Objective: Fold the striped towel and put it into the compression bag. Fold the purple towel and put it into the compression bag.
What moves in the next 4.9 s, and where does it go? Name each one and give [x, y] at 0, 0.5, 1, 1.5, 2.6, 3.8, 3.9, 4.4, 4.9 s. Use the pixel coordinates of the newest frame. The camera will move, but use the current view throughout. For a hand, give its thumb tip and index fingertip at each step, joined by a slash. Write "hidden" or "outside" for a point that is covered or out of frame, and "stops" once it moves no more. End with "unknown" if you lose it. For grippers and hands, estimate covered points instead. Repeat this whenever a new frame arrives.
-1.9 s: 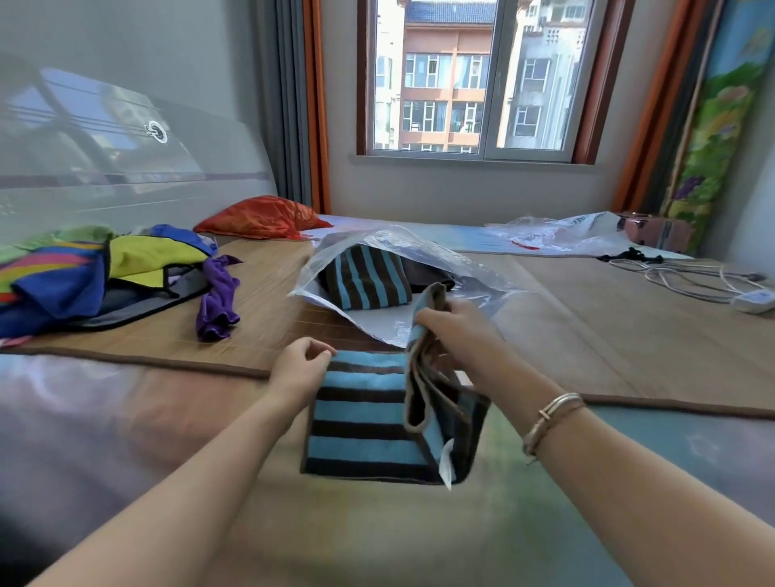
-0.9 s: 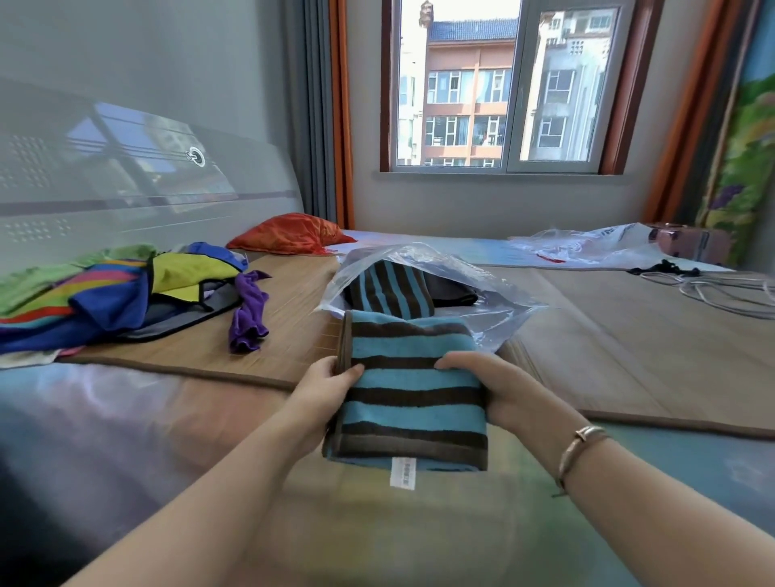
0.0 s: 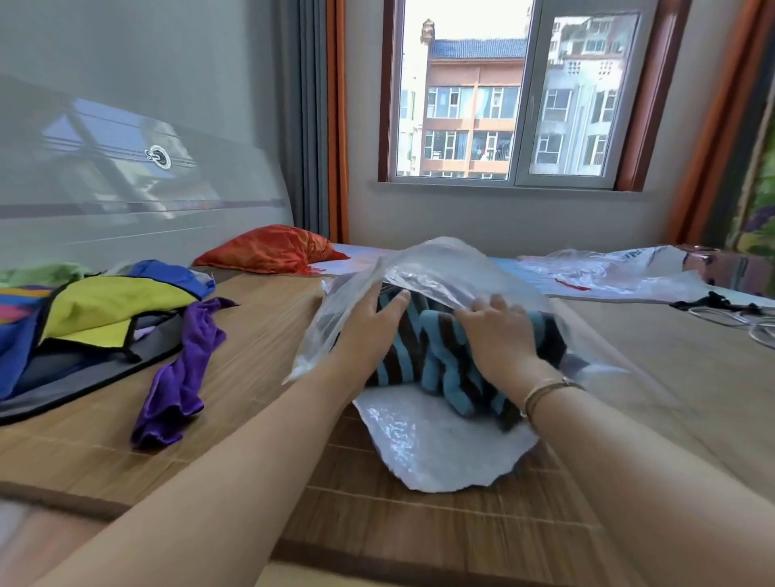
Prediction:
blue and brown striped towel: [466, 363] [465, 338] [461, 341] [471, 327] [474, 338] stops
blue and brown striped towel: [400, 339] [378, 336] [385, 349] [391, 350] [384, 362] stops
purple towel: [182, 373] [182, 373] [182, 373] [182, 373] [182, 373] [244, 486] [282, 497] [325, 516] [341, 559]
left hand: [407, 287]/[392, 257] [426, 358]/[414, 327] [434, 382]/[419, 347] [431, 382]/[423, 350] [367, 439]/[386, 412] [210, 564]/[178, 480] [248, 573]/[216, 479] outside outside
right hand: [478, 330]/[462, 318] [465, 306]/[458, 293] [447, 351]/[468, 315] [458, 335]/[456, 314] [411, 437]/[400, 395] [340, 528]/[281, 543] [373, 524]/[313, 537] [383, 559]/[398, 524] outside

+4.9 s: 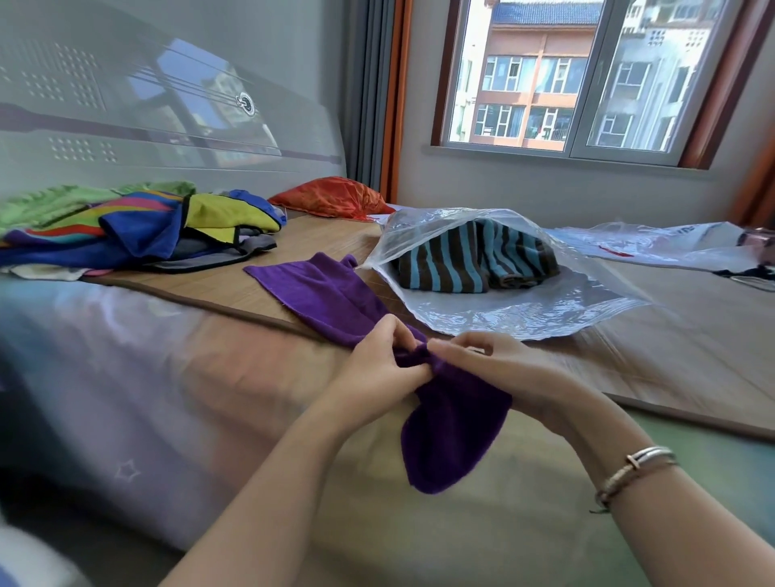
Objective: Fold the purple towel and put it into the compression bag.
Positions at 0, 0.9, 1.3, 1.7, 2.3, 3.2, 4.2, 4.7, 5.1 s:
purple towel: [412, 359] [402, 369] [396, 382] [403, 390] [449, 415] [471, 413] [489, 413] [484, 401] [538, 431]
left hand: [434, 363]/[412, 349] [339, 332]/[332, 324] [340, 314]/[328, 344] [342, 309]/[329, 319] [463, 386]/[449, 374] [465, 316]/[471, 326] [449, 395]/[463, 361] [326, 260]/[352, 250] [425, 248]/[386, 289]
right hand: [424, 343]/[431, 364] [521, 382]/[508, 365] [508, 361]/[495, 341] [491, 373]/[495, 367] [560, 406]/[548, 368] [527, 346]/[539, 320] [560, 295]/[580, 268] [664, 300]/[678, 282] outside

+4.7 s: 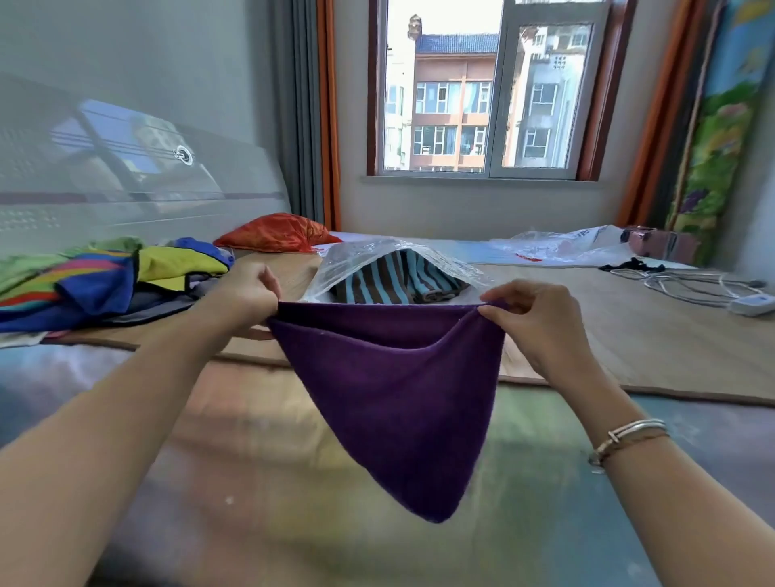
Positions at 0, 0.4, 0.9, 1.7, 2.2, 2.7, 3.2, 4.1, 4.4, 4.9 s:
purple towel: [400, 393] [440, 407] [415, 404] [376, 439] [377, 418] [395, 399] [400, 402] [399, 384] [419, 417] [397, 385]
left hand: [263, 306]/[281, 298] [327, 294]/[307, 322] [319, 319]/[309, 316] [383, 332]/[390, 339] [373, 333]/[374, 332] [351, 323]/[323, 319] [389, 359]/[389, 349] [371, 354]/[342, 298] [420, 396]/[395, 352] [373, 342]/[364, 341]
right hand: [479, 308]/[480, 297] [539, 286]/[542, 278] [516, 304]/[525, 282] [387, 321]/[384, 318] [422, 371]/[419, 369] [431, 309]/[441, 296] [438, 299]/[447, 289] [422, 341]/[415, 326] [413, 359]/[402, 344] [468, 385]/[460, 375]

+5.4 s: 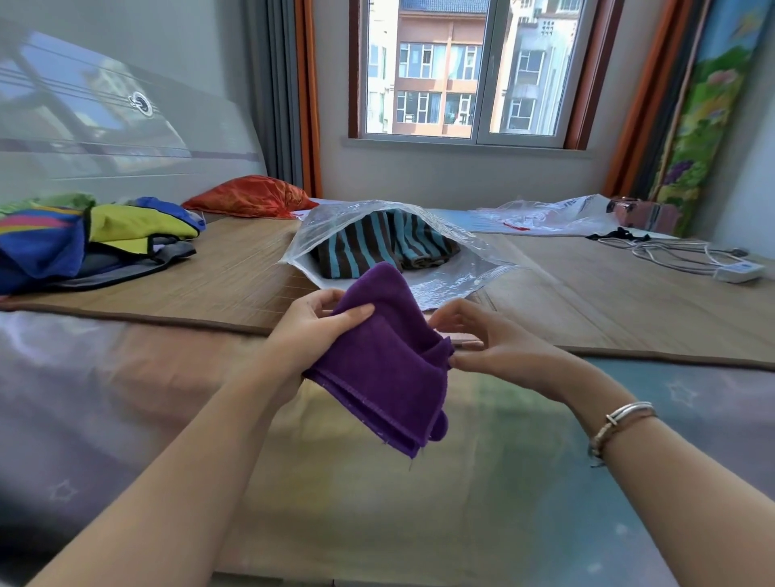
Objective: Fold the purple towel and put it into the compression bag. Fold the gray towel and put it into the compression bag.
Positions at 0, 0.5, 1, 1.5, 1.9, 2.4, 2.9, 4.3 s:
purple towel: [385, 361] [387, 350] [376, 300] [348, 245] [340, 247] [349, 238] [338, 241] [338, 241]
gray and yellow towel: [137, 226] [137, 226] [137, 226] [137, 226] [137, 226] [137, 226] [137, 226] [193, 244]
blue towel: [170, 211] [170, 211] [170, 211] [170, 211] [170, 211] [170, 211] [170, 211] [187, 288]
clear plastic compression bag: [394, 248] [394, 248] [394, 248] [396, 244] [404, 257] [405, 256] [420, 256] [410, 254]
left hand: [376, 306]/[370, 301] [369, 302]/[366, 300] [338, 251]/[323, 247] [302, 212]/[297, 225] [304, 240]/[303, 249] [300, 227]/[298, 246] [303, 242]/[287, 248] [201, 291]/[225, 282]
right hand: [442, 359]/[430, 333] [486, 314]/[479, 297] [382, 280]/[388, 268] [352, 241]/[351, 231] [329, 265]/[326, 247] [320, 254]/[322, 232] [331, 260]/[330, 256] [219, 255]/[211, 271]

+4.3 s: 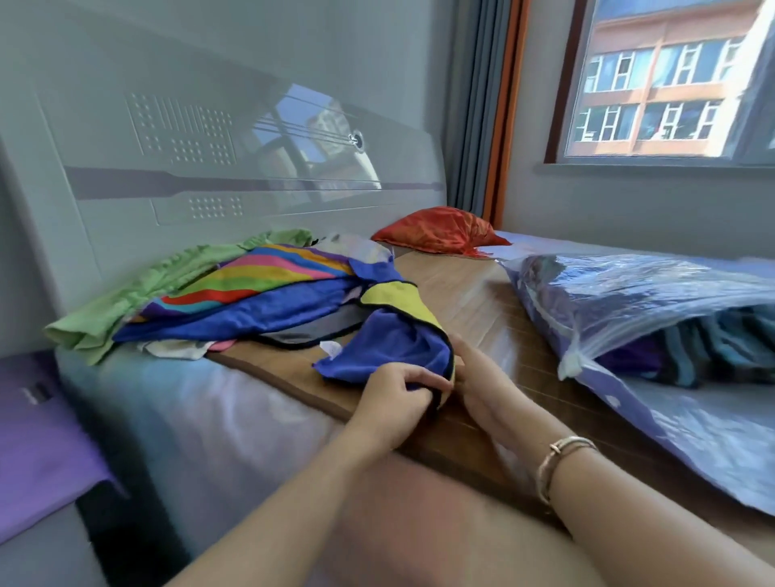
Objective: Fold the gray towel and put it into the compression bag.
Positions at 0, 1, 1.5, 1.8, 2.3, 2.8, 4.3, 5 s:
gray and yellow towel: [406, 309] [746, 545] [684, 573] [674, 582] outside outside outside outside
blue towel: [381, 349] [504, 465] [493, 497] [511, 512] [581, 519] outside outside outside
left hand: [422, 393]/[455, 386] [460, 484]/[480, 513] [674, 585]/[579, 514] [595, 531]/[588, 496] [614, 517]/[589, 502] [722, 582]/[682, 506] outside outside
right hand: [442, 336]/[426, 352] outside outside/[732, 513] outside/[708, 571] outside unknown

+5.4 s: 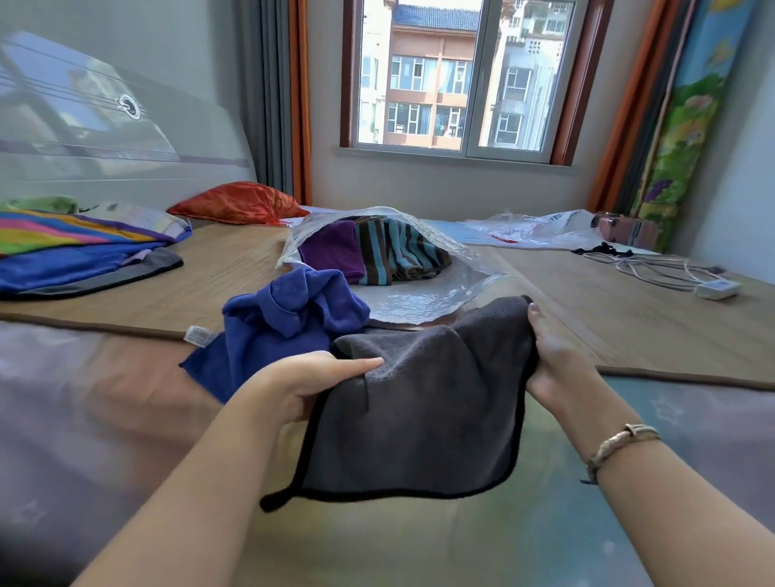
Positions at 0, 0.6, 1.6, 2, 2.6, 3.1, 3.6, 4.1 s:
gray and yellow towel: [418, 405] [393, 373] [415, 353] [417, 337] [413, 370] [416, 371] [412, 376] [422, 382]
left hand: [385, 363]/[368, 385] [305, 274]/[302, 279] [333, 309]/[321, 259] [321, 291]/[328, 265] [342, 371]/[318, 369] [332, 363]/[315, 375] [344, 395]/[343, 408] [346, 415]/[339, 416]
right hand: [526, 306]/[501, 312] [518, 326]/[520, 313] [524, 315]/[511, 328] [534, 287]/[525, 298] [484, 350]/[503, 378] [489, 350]/[498, 359] [481, 360]/[480, 357] [496, 357]/[482, 354]

